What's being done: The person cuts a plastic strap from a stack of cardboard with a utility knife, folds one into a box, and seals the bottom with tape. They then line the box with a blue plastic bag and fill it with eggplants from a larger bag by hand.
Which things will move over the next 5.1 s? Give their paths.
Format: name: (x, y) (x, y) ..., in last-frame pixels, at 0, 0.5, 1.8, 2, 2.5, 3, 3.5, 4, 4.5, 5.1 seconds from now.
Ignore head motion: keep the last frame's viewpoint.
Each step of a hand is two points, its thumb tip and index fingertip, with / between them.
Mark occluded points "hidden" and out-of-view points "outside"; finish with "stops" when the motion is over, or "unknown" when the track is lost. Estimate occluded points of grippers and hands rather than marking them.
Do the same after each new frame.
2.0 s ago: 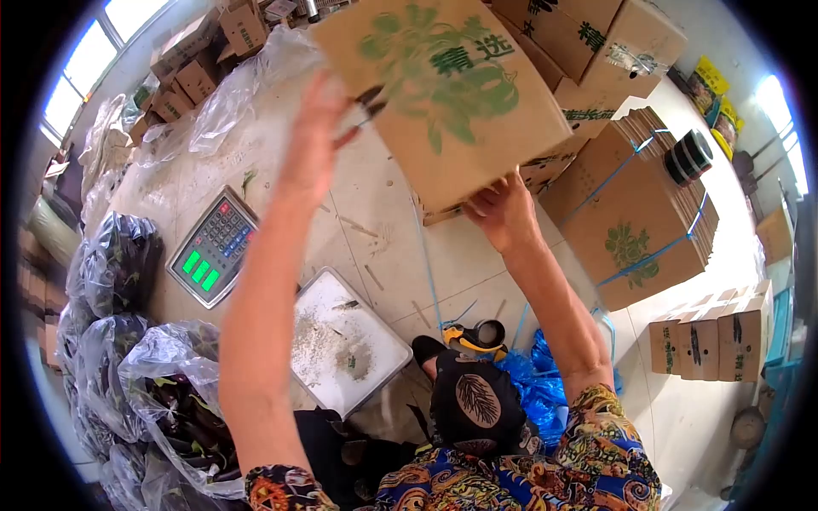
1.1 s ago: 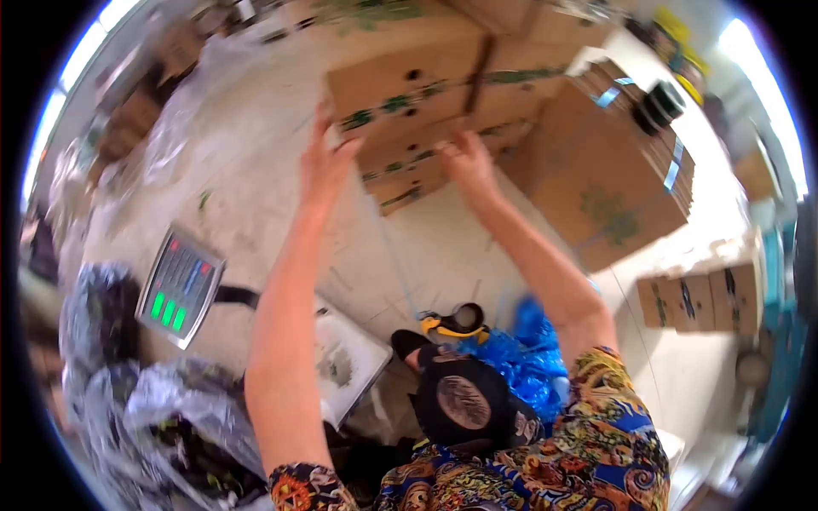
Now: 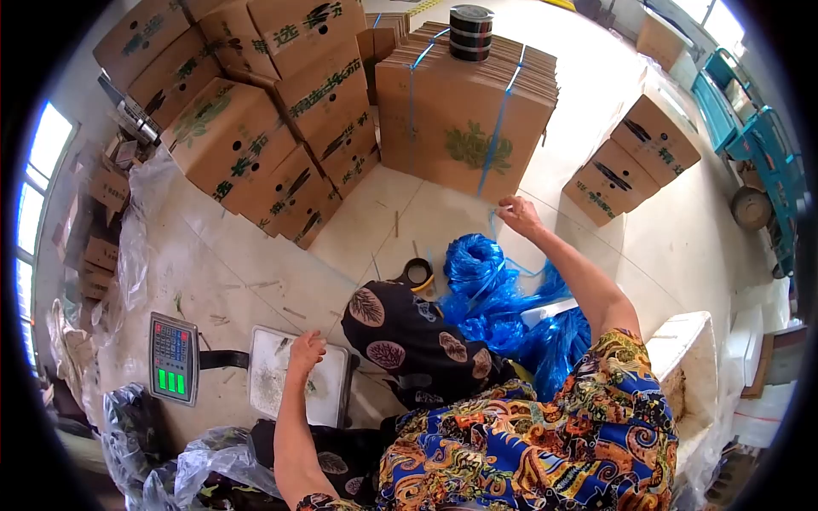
roll of dark printed tape: (470, 19) (470, 19) (547, 55) (565, 124) (412, 257) (411, 286) (401, 287) (405, 280) (525, 232) (601, 258)
stack of dark printed tape rolls: (469, 45) (469, 45) (469, 45) (469, 45) (469, 45) (499, 61) (595, 200) (584, 258) (578, 264) (578, 264)
left hand: (323, 342)/(320, 334) (402, 123)/(395, 108) (552, 79)/(550, 60) (567, 152)/(572, 134) (420, 275)/(407, 260) (422, 301)/(408, 288) (413, 299)/(403, 291) (407, 292)/(399, 286) (493, 237)/(497, 218) (435, 292)/(436, 280)
right hand: (497, 216)/(502, 209) (511, 297)/(525, 261) (517, 285)/(520, 268) (517, 286)/(520, 269) (534, 140)/(536, 117) (492, 76)/(493, 62) (582, 206)/(594, 196) (568, 266)/(578, 252) (523, 256)/(529, 231) (580, 244)/(590, 227)

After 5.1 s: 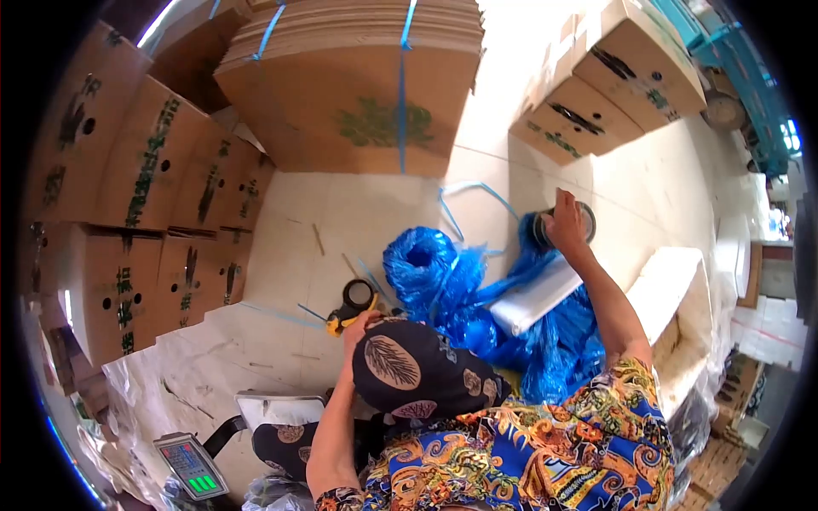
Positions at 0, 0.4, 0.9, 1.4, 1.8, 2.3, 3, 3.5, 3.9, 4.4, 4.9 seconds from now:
bundle of flattened cardboard boxes: (358, 89) (347, 72) (337, 91) (331, 88) (334, 78) (331, 85) (335, 173) (276, 262) (234, 328) (203, 387) (183, 407)
blue plastic strap: (404, 51) (404, 51) (404, 92) (405, 87) (412, 79) (422, 67) (448, 127) (331, 210) (251, 299) (205, 379) (171, 400)
blue plastic strap: (262, 49) (262, 49) (244, 81) (258, 51) (267, 33) (270, 44) (297, 143) (258, 247) (204, 309) (144, 366) (136, 395)
left hand: (382, 329)/(379, 313) (370, 301)/(367, 292) (364, 178)/(358, 164) (251, 85)/(238, 77) (248, 67)/(249, 61) (261, 63)/(256, 69) (269, 232)/(270, 237) (235, 370)/(235, 375) (202, 416)/(206, 424) (151, 418)/(149, 414) (181, 435)/(181, 428)
right hand: (546, 216)/(557, 192) (433, 60)/(451, 23) (447, 120)/(440, 81) (446, 115)/(440, 79) (444, 105)/(441, 74) (463, 95)/(453, 67) (531, 93)/(518, 94) (411, 123)/(416, 126) (298, 213)/(302, 202) (248, 418)/(233, 364) (221, 439)/(210, 401)

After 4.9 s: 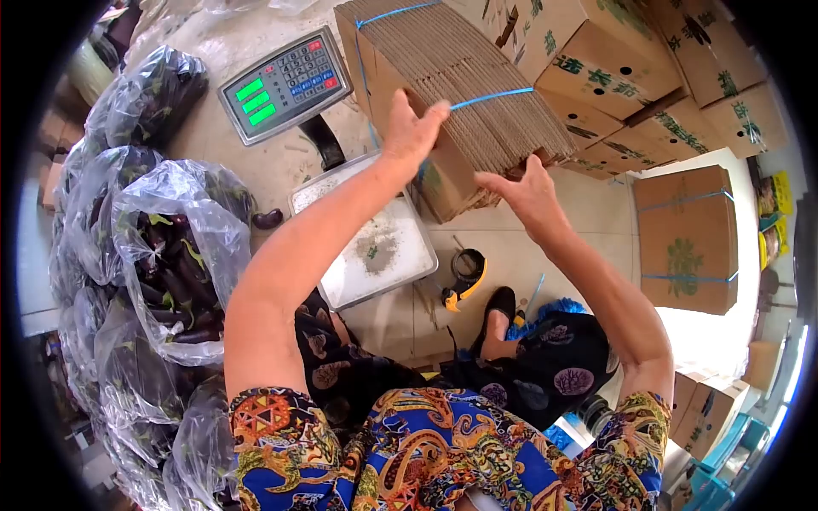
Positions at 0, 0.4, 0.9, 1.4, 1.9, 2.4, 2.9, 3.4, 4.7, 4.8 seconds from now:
bundle of flattened cardboard boxes: (447, 102) (414, 81) (420, 107) (423, 123) (441, 92) (424, 104) (423, 101) (414, 96) (407, 54) (407, 54)
yellow utility knife: hidden hidden hidden hidden hidden (524, 328) (524, 328) (526, 324) (495, 185) (485, 152)
bundle of blue plastic bags: (550, 316) (550, 316) (550, 316) (550, 316) (550, 316) (561, 361) (567, 363) (575, 473) stops
blue plastic strap: (488, 97) (409, 56) (393, 60) (370, 71) (447, 32) (438, 32) (438, 27) (450, 33) (404, 41) (404, 41)
blue plastic strap: (390, 14) hidden hidden hidden hidden hidden hidden hidden outside outside
left hand: (450, 102)/(421, 91) (384, 73)/(356, 62) (375, 85)/(352, 66) (366, 175)/(354, 145) (464, 90)/(462, 52) (449, 91)/(444, 53) (440, 91)/(440, 54) (454, 97)/(450, 57) (554, 197)/(544, 205) (537, 181)/(527, 183)
right hand: (476, 179)/(512, 166) (376, 128)/(430, 112) (502, 213)/(503, 189) (503, 268)/(513, 255) (483, 275)/(488, 275) (580, 328)/(587, 323) (558, 358)/(561, 351) (532, 324)/(540, 321) (520, 261)/(538, 213) (511, 218)/(524, 177)

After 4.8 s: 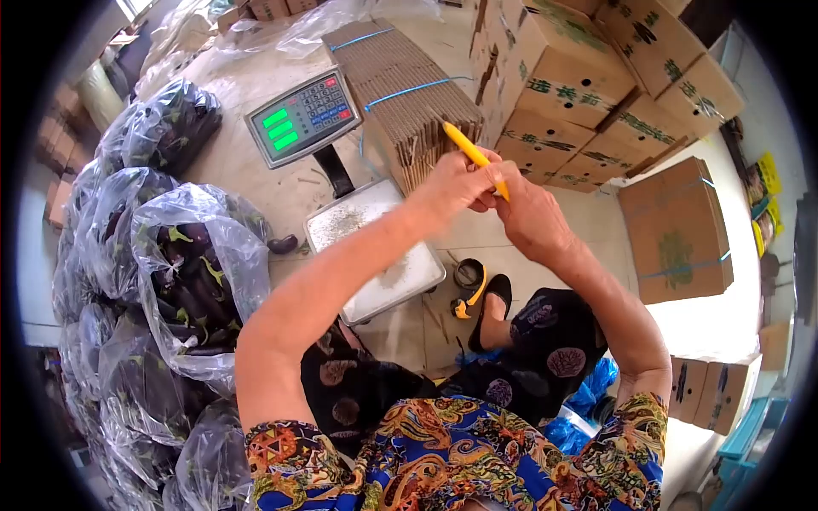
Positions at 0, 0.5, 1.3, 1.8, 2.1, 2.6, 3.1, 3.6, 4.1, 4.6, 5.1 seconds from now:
bundle of flattened cardboard boxes: (403, 100) (403, 100) (403, 100) (403, 100) (403, 100) (403, 100) (403, 100) (403, 100) (403, 100) (428, 114) (417, 114)
yellow utility knife: (474, 158) (447, 111) (445, 120) (448, 118) (447, 120) (442, 81) (391, 40) (394, 50) (551, 159) (511, 261) (511, 261)
blue plastic strap: (406, 91) (406, 91) (406, 91) (422, 82) (423, 83) (404, 78) (407, 87) (419, 91) (402, 89) (397, 224) (397, 224)
left hand: (508, 166)/(504, 175) (388, 103)/(388, 98) (397, 94)/(396, 91) (396, 91)/(389, 87) (399, 93)/(392, 95) (393, 85)/(389, 84) (381, 90)/(378, 80) (385, 94)/(380, 82) (384, 95)/(376, 78) (403, 122)/(383, 130) (396, 111)/(394, 116)
right hand: (497, 204)/(502, 175) (450, 125)/(456, 119) (445, 130)/(454, 126) (444, 123)/(456, 122) (444, 127)/(457, 123) (429, 93)/(441, 92) (383, 47)/(396, 46) (387, 52)/(399, 50) (537, 163)/(543, 168) (490, 127)/(500, 121) (452, 108)/(470, 101)

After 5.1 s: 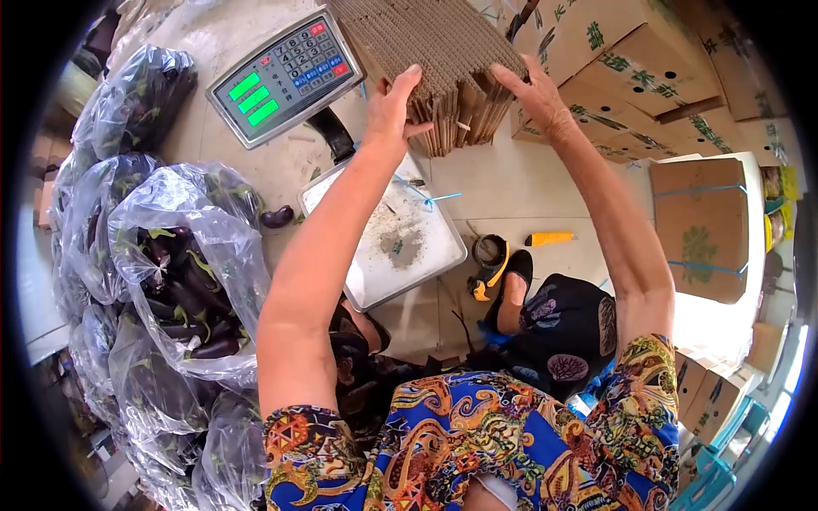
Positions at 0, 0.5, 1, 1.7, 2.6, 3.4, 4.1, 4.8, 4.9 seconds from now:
bundle of flattened cardboard boxes: (435, 61) (452, 101) (419, 101) (419, 101) (419, 101) (419, 101) (432, 66) (418, 50) (423, 49)
curved dark purple eggplant: hidden hidden (312, 339) (329, 311) (314, 348) hidden hidden hidden hidden
digital platform scale: (387, 233) (387, 233) (387, 233) (387, 233) (387, 233) (377, 213) (370, 224) stops
left hand: (416, 69)/(410, 71) (378, 114)/(379, 125) (273, 310)/(271, 295) (336, 321)/(318, 308) (343, 353)/(333, 343) (353, 257)/(348, 253) (341, 277)/(338, 266) (330, 316)/(327, 311) (328, 316)/(325, 310)
right hand: (494, 69)/(512, 57) (515, 60)/(512, 49) (508, 187)/(508, 172) (499, 252)/(495, 229) (486, 242)/(481, 217) (483, 128)/(508, 105) (486, 58)/(501, 54) (480, 54)/(490, 50) (490, 48)/(498, 48)

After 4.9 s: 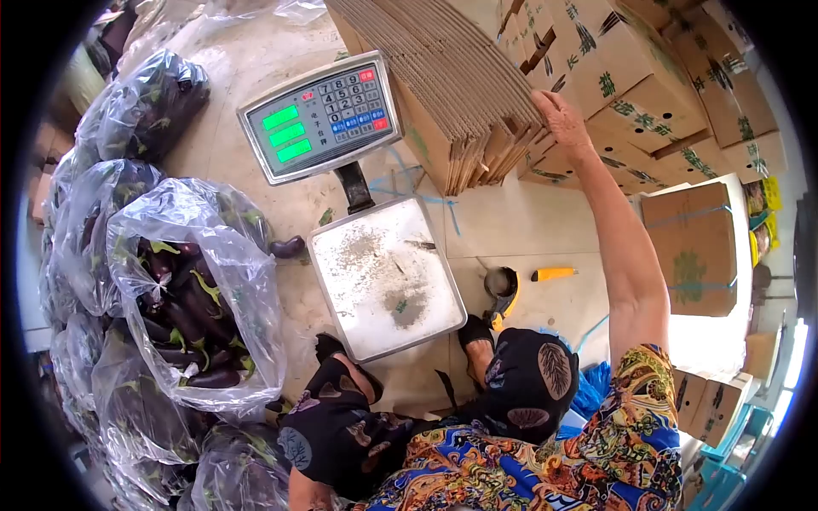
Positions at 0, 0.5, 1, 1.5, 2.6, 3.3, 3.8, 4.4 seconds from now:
small stack of flattened cardboard boxes: hidden (487, 48) (516, 62) (455, 80) outside outside hidden hidden
single flattened cardboard box: hidden hidden hidden (376, 185) outside outside outside (204, 487)
left hand: (332, 372)/(328, 365) (320, 362)/(315, 349) (515, 37)/(515, 69) (317, 251)/(326, 140) outside outside outside outside/(145, 510)
right hand: (535, 94)/(538, 93) (537, 102)/(551, 94) (598, 111)/(629, 77) (425, 405)/(385, 424) (406, 343)/(392, 332) (410, 337)/(396, 324) (410, 323)/(393, 314) (445, 434)/(435, 439)

